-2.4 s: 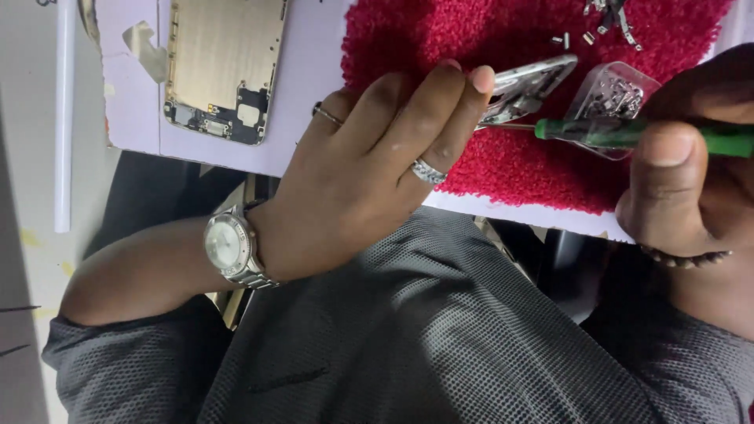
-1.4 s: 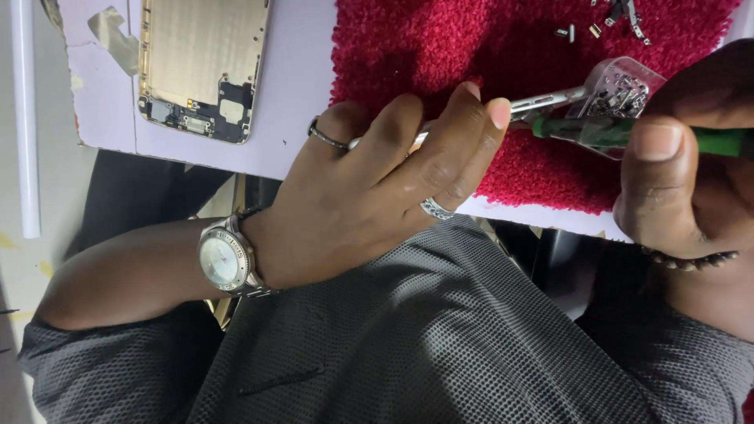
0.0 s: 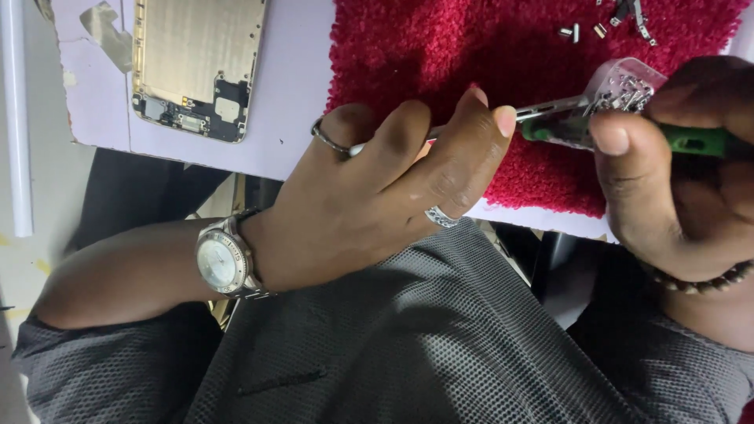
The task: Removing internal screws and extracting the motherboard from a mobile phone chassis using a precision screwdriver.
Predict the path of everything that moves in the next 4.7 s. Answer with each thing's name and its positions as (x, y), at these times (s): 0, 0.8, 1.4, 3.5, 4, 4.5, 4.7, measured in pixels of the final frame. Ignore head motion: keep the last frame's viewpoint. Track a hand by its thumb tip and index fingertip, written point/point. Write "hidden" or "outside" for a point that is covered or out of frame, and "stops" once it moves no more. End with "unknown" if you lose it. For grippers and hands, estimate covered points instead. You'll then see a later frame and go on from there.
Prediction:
silver phone housing with Apple logo cutout: (518, 113) (515, 111) (512, 109) (427, 81) (470, 98) (486, 119) (479, 119)
green precision screwdriver: (636, 135) (639, 118) (639, 133) hidden (677, 104) (655, 130) (653, 122)
left hand: (461, 130)/(499, 109) (409, 119)/(502, 105) (417, 113)/(496, 102) (528, 165)/(554, 124) (438, 135)/(479, 18) (467, 113)/(513, 60) (478, 117)/(525, 63)
right hand: (606, 128)/(658, 106) (624, 133)/(668, 85) (609, 157)/(665, 109) unknown

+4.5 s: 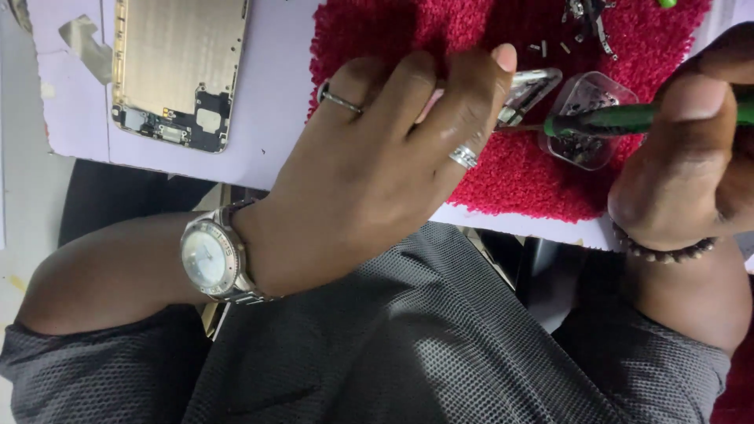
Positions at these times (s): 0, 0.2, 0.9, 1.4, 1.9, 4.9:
silver phone housing with Apple logo cutout: (477, 104) (471, 104) (467, 100) (473, 109) (470, 105) (369, 48)
green precision screwdriver: (636, 119) (632, 113) (624, 105) (617, 96) (619, 103) hidden
left hand: (458, 102)/(501, 47) (469, 106)/(513, 50) (476, 91)/(519, 46) (464, 102)/(528, 66) (461, 102)/(521, 61) (469, 158)/(512, 78)
right hand: (710, 87)/(684, 76) (706, 75)/(662, 95) (695, 71)/(660, 66) (657, 86)/(669, 57) (646, 102)/(673, 67) unknown

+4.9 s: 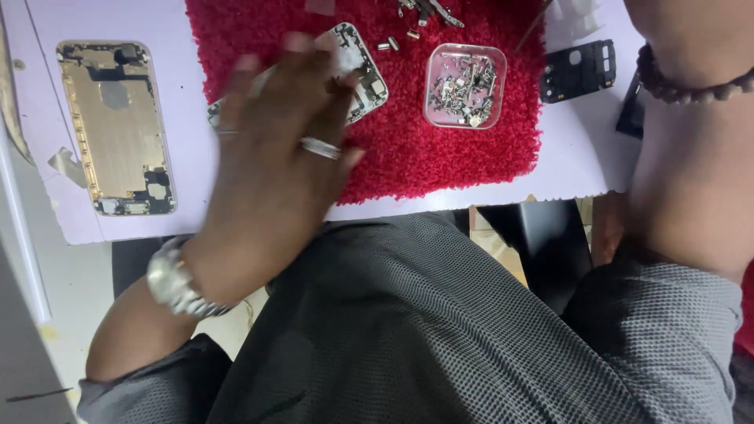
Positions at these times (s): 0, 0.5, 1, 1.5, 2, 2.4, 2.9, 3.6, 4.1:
silver phone housing with Apple logo cutout: (312, 90) (312, 90) (329, 108) (360, 86) (360, 47) (368, 75) (339, 54) (348, 89) (339, 101)
left hand: (362, 152)/(355, 80) (377, 163)/(383, 97) (308, 153)/(244, 55) (284, 120)/(257, 113) (198, 123)/(225, 93) (227, 125)/(215, 79) (214, 128)/(193, 126) (224, 181)/(216, 130) (207, 168)/(255, 89)

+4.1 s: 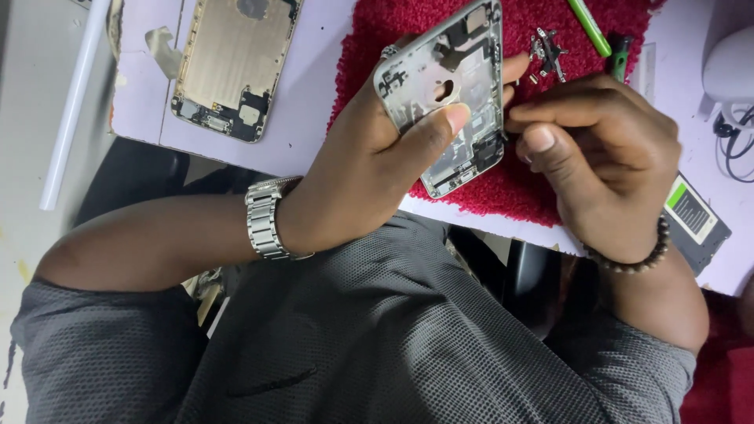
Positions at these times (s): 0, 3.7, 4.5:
silver phone housing with Apple logo cutout: (450, 104) hidden (464, 132)
right hand: (524, 128)/(521, 118) (572, 122)/(572, 118) (472, 199)/(527, 143)

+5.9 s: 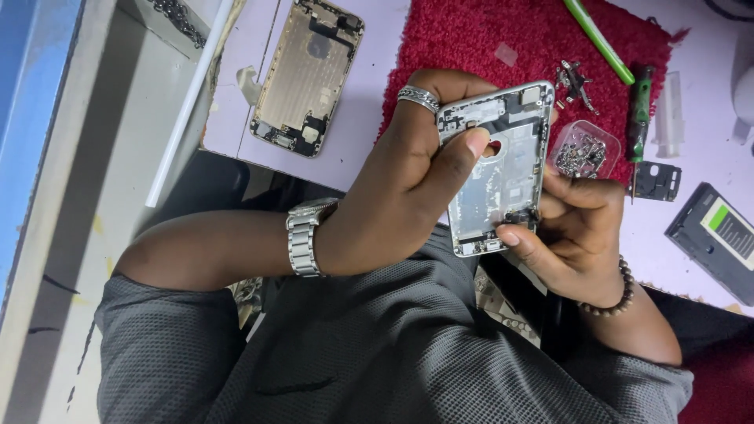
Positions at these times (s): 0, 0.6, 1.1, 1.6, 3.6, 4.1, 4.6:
silver phone housing with Apple logo cutout: (497, 168) (467, 111) (490, 98) stops
gold phone housing: (306, 78) (306, 78) (306, 78) (306, 78) (483, 212) (468, 191) (473, 191)
left hand: (473, 140)/(460, 138) (463, 125)/(448, 62) (358, 61)/(347, 68) (401, 99)/(351, 40) (446, 133)/(518, 138) (442, 119)/(514, 130) (448, 120)/(519, 128)
right hand: (510, 234)/(554, 171) (646, 115)/(656, 98) (632, 46)/(626, 36) (624, 67)/(636, 88) (525, 169)/(528, 166) (598, 96)/(620, 115) (605, 80)/(627, 105)

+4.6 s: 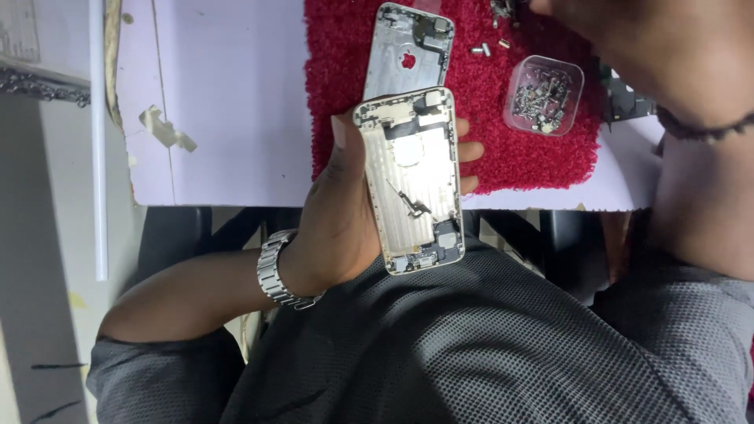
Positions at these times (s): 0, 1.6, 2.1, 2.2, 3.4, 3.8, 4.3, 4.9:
gold phone housing: (410, 180) (418, 174) (411, 169) (416, 172) (398, 153) (402, 165) (392, 157) (392, 149)
left hand: (342, 123)/(442, 97) (341, 117)/(453, 93) (334, 114)/(440, 86) (342, 112)/(446, 90) (317, 88)/(433, 68) (335, 94)/(433, 47) (310, 94)/(430, 67) (309, 89)/(422, 59)

